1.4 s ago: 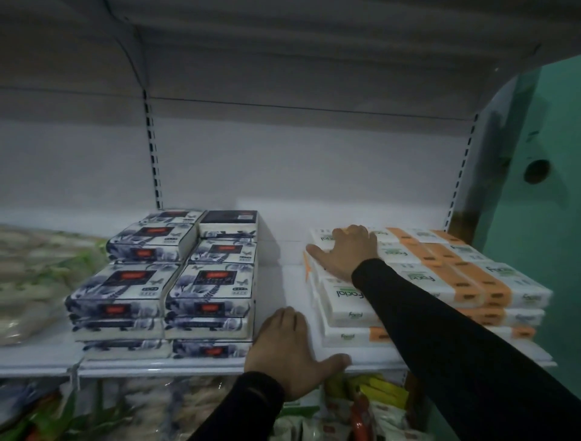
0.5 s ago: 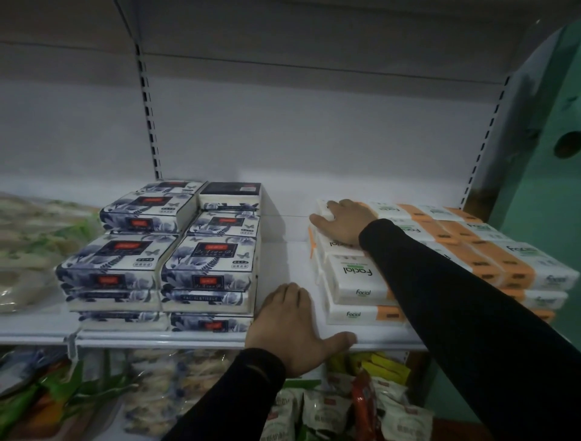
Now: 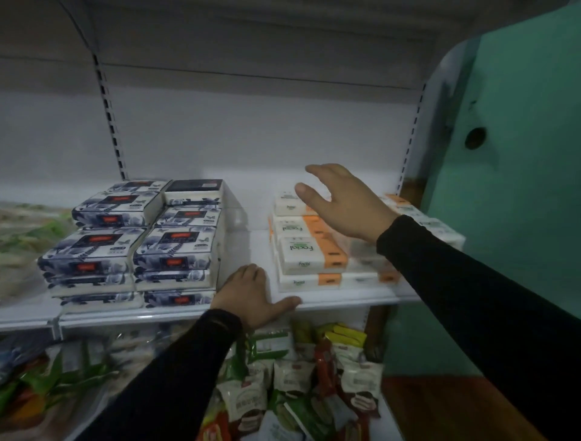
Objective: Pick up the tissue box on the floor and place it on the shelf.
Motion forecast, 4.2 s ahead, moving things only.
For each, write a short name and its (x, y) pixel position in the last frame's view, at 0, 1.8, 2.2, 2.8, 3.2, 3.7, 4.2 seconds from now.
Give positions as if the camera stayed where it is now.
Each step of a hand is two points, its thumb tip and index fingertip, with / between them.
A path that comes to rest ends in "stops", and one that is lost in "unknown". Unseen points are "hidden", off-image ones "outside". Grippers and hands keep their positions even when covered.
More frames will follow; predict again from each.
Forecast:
white and orange tissue pack: hidden outside (542, 380) (313, 216) (308, 226) (308, 219) (309, 217)
left hand: (299, 297)/(262, 280) outside (532, 437)/(532, 369) (312, 237)/(318, 213) (317, 235)/(302, 214) (314, 224)/(302, 209) (317, 219)/(298, 195)
right hand: (299, 184)/(306, 164) outside (552, 375)/(550, 359) (398, 221)/(403, 204) (376, 228)/(383, 215) (375, 230)/(378, 218) (377, 222)/(381, 214)

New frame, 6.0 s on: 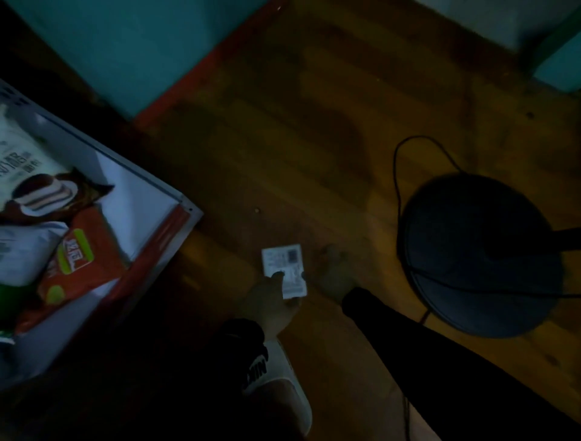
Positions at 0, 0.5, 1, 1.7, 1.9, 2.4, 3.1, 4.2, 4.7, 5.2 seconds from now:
white and orange tissue pack: (284, 270) (271, 256) (241, 222) hidden hidden hidden hidden hidden hidden hidden

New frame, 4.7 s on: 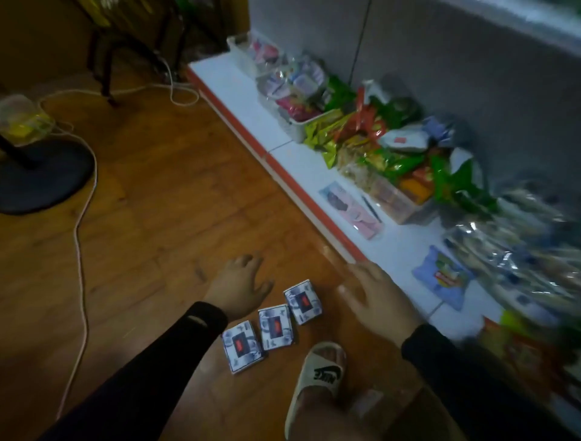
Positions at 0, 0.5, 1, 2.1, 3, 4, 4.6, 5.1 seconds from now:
blue and white patterned tissue pack: (303, 302) (303, 302) (321, 278) hidden hidden hidden hidden hidden
blue and white patterned tissue pack: (275, 326) (275, 326) (275, 326) (275, 326) (275, 326) (275, 326) (279, 323) (357, 247)
left hand: (274, 276)/(261, 251) (295, 293)/(290, 278) (308, 290)/(309, 264) unknown
right hand: (342, 286)/(346, 262) (316, 314)/(323, 297) (328, 282)/(332, 273) unknown

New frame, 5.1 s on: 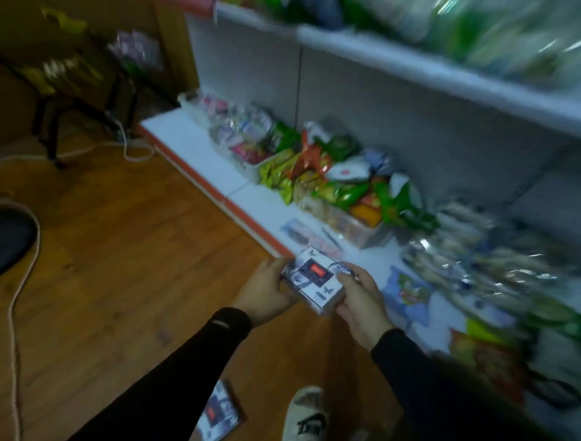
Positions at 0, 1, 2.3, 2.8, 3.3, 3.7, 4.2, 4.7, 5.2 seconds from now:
blue and white patterned tissue pack: (317, 277) hidden outside outside stops
blue and white patterned tissue pack: (216, 412) (216, 412) (216, 412) (216, 412) (216, 412) (216, 412) (219, 400) (271, 296) outside

